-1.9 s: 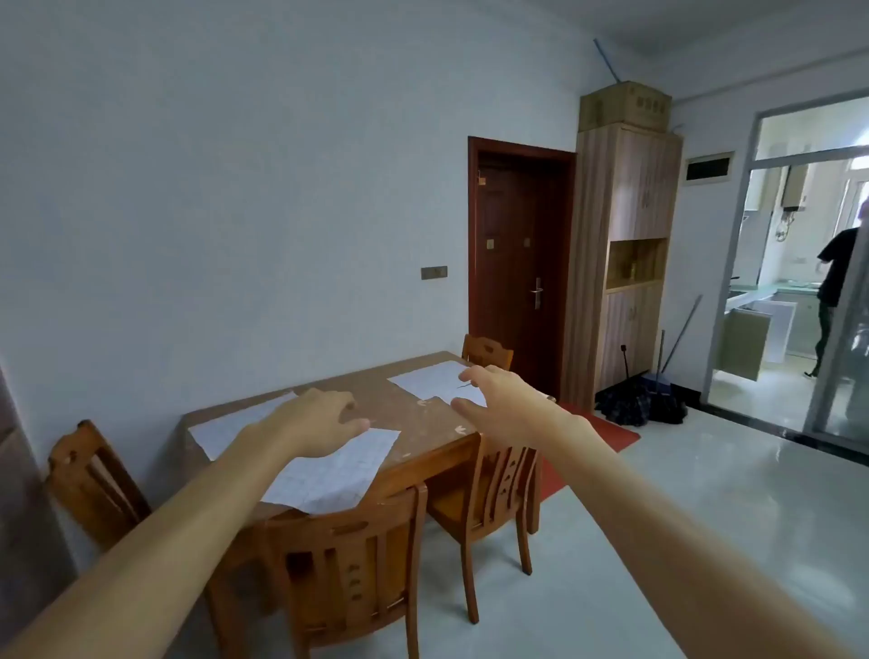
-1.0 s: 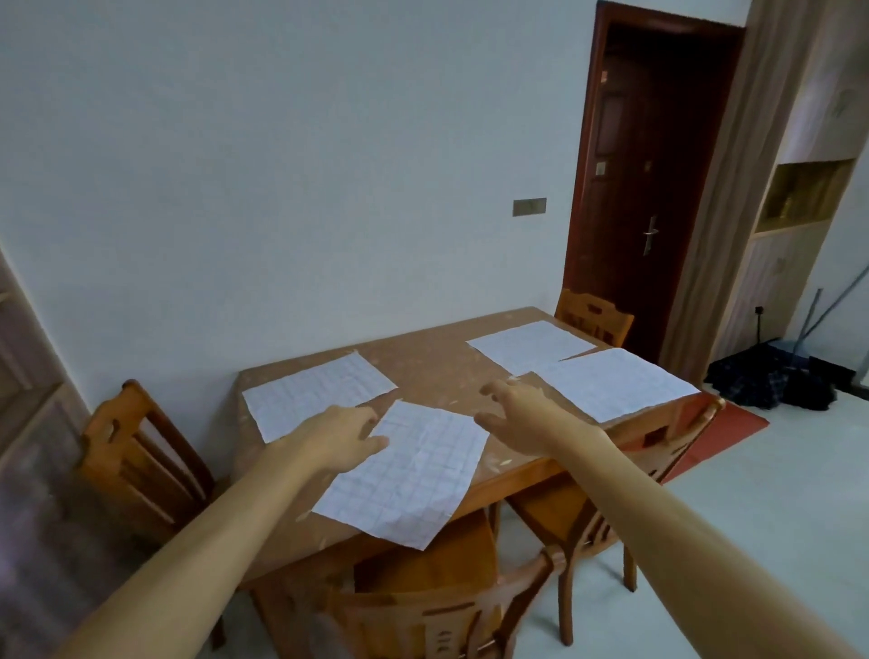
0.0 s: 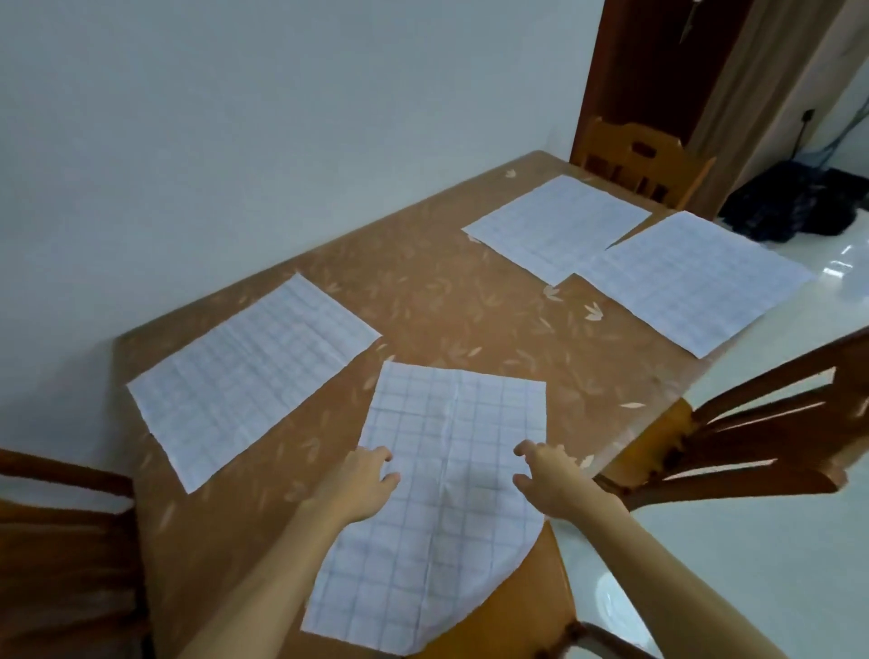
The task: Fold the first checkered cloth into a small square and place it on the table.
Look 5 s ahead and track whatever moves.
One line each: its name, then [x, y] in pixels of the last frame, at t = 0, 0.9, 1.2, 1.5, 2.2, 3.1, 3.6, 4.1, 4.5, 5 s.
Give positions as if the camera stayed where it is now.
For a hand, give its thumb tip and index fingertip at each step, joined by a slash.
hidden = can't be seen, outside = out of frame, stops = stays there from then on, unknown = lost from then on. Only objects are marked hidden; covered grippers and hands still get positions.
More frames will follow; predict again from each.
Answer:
white checkered cloth: [441, 496] [436, 505] [432, 504] [439, 496] [505, 400] [523, 468] [629, 563] [555, 486] [495, 524] [420, 524]
left hand: [397, 469]/[389, 454] [384, 459]/[364, 463] [378, 452]/[367, 460] [377, 456]/[373, 422] [299, 382]/[316, 313] [248, 320]/[282, 342] [586, 429]/[561, 357] [498, 381]/[478, 325] [389, 330]/[382, 291] [290, 312]/[275, 258]
right hand: [516, 471]/[518, 447] [512, 485]/[529, 481] [520, 483]/[523, 488] [524, 463]/[536, 447] [704, 382]/[691, 387] [740, 354]/[722, 335] [621, 359]/[587, 336] [713, 384]/[732, 375] [712, 359]/[719, 338] [702, 298]/[641, 321]

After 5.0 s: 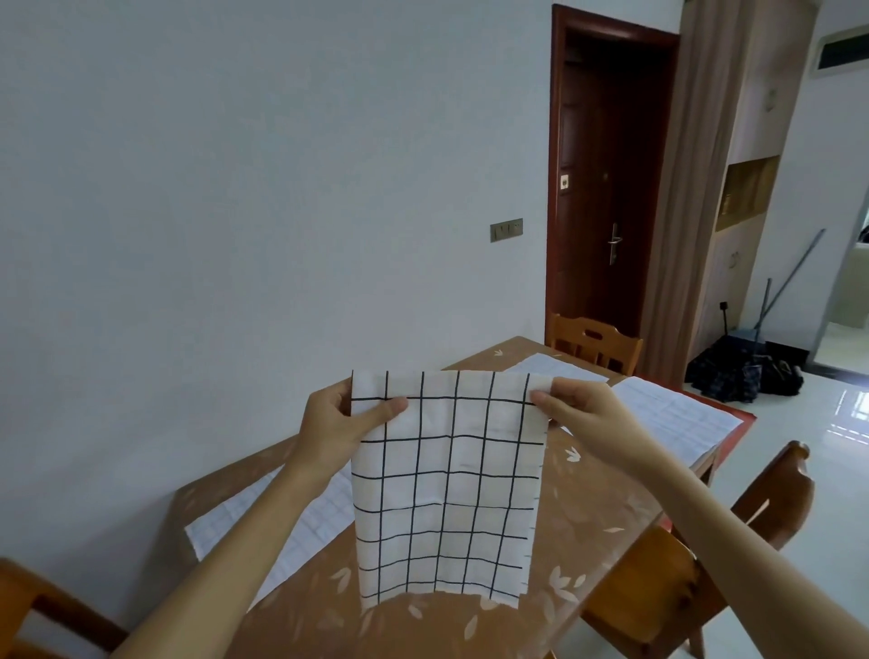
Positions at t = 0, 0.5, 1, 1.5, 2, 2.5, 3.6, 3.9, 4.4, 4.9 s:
white checkered cloth: [447, 486] [443, 487] [437, 455] [430, 433] [441, 432] [445, 439] [429, 416] [401, 434] [416, 423] [418, 429]
left hand: [403, 400]/[395, 385] [372, 408]/[370, 395] [360, 416]/[353, 387] [315, 368]/[325, 375] [329, 354]/[347, 346] [326, 360]/[337, 351] [336, 372]/[345, 373] [330, 352]/[339, 347] [327, 381]/[336, 355] [311, 375]/[318, 353]
right hand: [533, 391]/[526, 406] [522, 375]/[513, 377] [495, 387]/[490, 384] [518, 370]/[497, 364] [543, 346]/[510, 356] [537, 336]/[509, 350] [467, 338]/[477, 290] [460, 382]/[461, 371] [479, 339]/[482, 353] [495, 358]/[482, 351]

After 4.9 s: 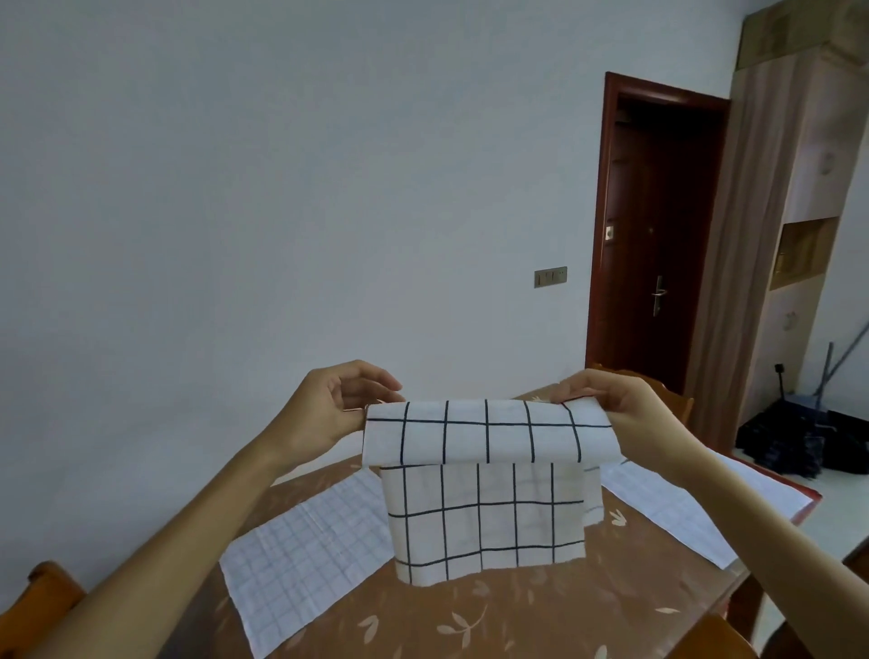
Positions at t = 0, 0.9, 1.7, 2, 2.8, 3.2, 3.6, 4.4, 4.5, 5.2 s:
white checkered cloth: [487, 480] [464, 461] [487, 443] [486, 441] [473, 471] [508, 435] [500, 429] [482, 429] [481, 425] [494, 441]
left hand: [385, 413]/[394, 393] [372, 384]/[391, 374] [468, 423]/[465, 403] [461, 424]/[458, 399] [462, 424]/[448, 433] [445, 465]/[441, 436] [403, 397]/[414, 395] [399, 419]/[403, 391] [397, 412]/[403, 386] [395, 414]/[406, 399]
right hand: [567, 413]/[556, 404] [571, 389]/[545, 406] [533, 430]/[528, 361] [533, 401]/[575, 413] [506, 422]/[503, 358] [518, 384]/[525, 381] [539, 369]/[538, 377] [550, 419]/[537, 387] [546, 419]/[535, 388] [559, 407]/[545, 406]

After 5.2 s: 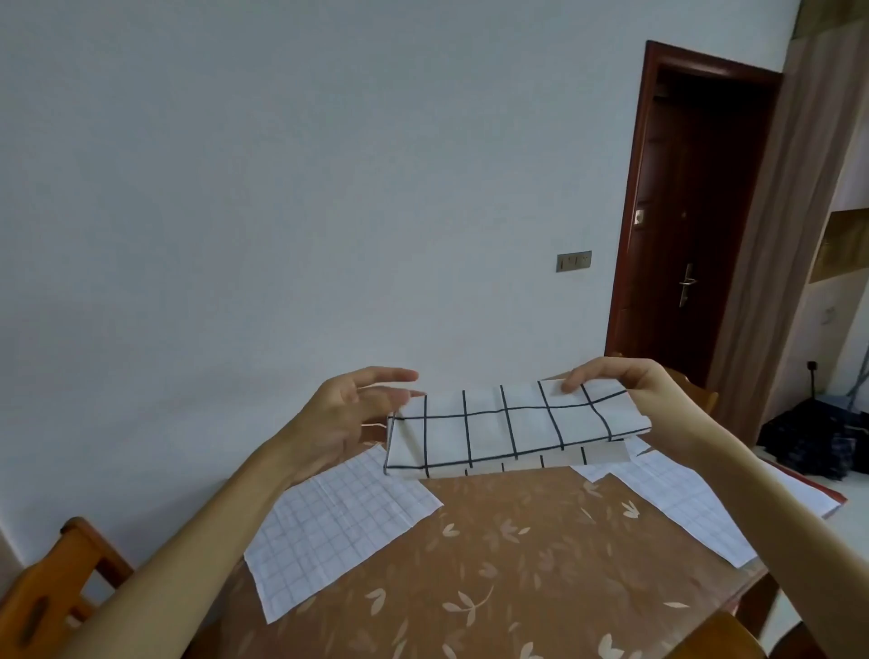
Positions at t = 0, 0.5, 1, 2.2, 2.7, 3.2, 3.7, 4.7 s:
white checkered cloth: [509, 428] [491, 395] [503, 398] [505, 438] [505, 473] [501, 460] [497, 463] [567, 466]
left hand: [408, 396]/[419, 380] [410, 408]/[415, 386] [424, 462]/[431, 412] [472, 424]/[476, 401] [444, 421]/[471, 423] [468, 424]/[472, 393] [464, 417]/[468, 434] [533, 418]/[530, 437]
right hand: [580, 397]/[565, 395] [564, 362]/[545, 378] [570, 347]/[560, 345] [532, 415]/[524, 397] [547, 423]/[525, 434] [520, 397]/[506, 414] [513, 398]/[502, 411] [588, 433]/[566, 446]

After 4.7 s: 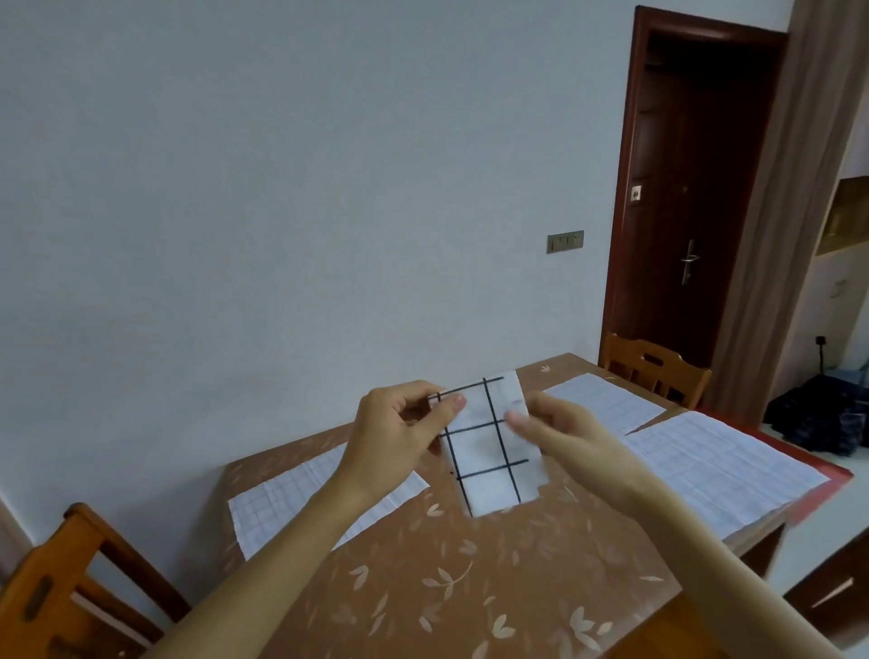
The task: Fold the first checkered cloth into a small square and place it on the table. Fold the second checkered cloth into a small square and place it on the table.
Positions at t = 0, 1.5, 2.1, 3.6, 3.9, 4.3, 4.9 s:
white checkered cloth: [489, 443] [398, 489] [368, 550] outside outside outside outside
left hand: [457, 397]/[456, 416] [372, 493]/[381, 481] [340, 548]/[343, 544] outside outside outside outside
right hand: [507, 411]/[493, 424] [409, 487]/[394, 479] [384, 517]/[373, 529] outside outside outside/[454, 637] outside

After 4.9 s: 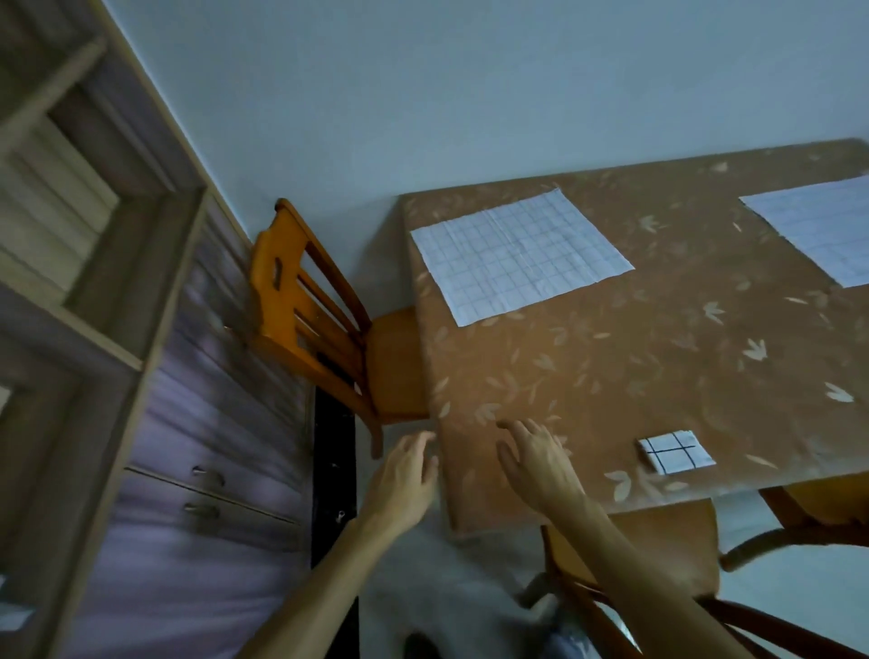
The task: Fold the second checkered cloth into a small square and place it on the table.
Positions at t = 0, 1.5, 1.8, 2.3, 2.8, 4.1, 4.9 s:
white checkered cloth: [516, 254] [516, 254] [516, 254] [501, 259] [506, 324] [505, 316] [463, 347]
left hand: [435, 453]/[434, 432] [466, 278]/[473, 275] [492, 273]/[503, 266] [479, 251]/[488, 246] [496, 264]/[493, 241] [481, 232]/[489, 227] [464, 244]/[453, 273]
right hand: [502, 440]/[497, 419] [504, 290]/[514, 293] [512, 283]/[526, 292] [503, 256]/[502, 266] [527, 305]/[531, 330] [587, 296]/[588, 286] [511, 400]/[495, 379]

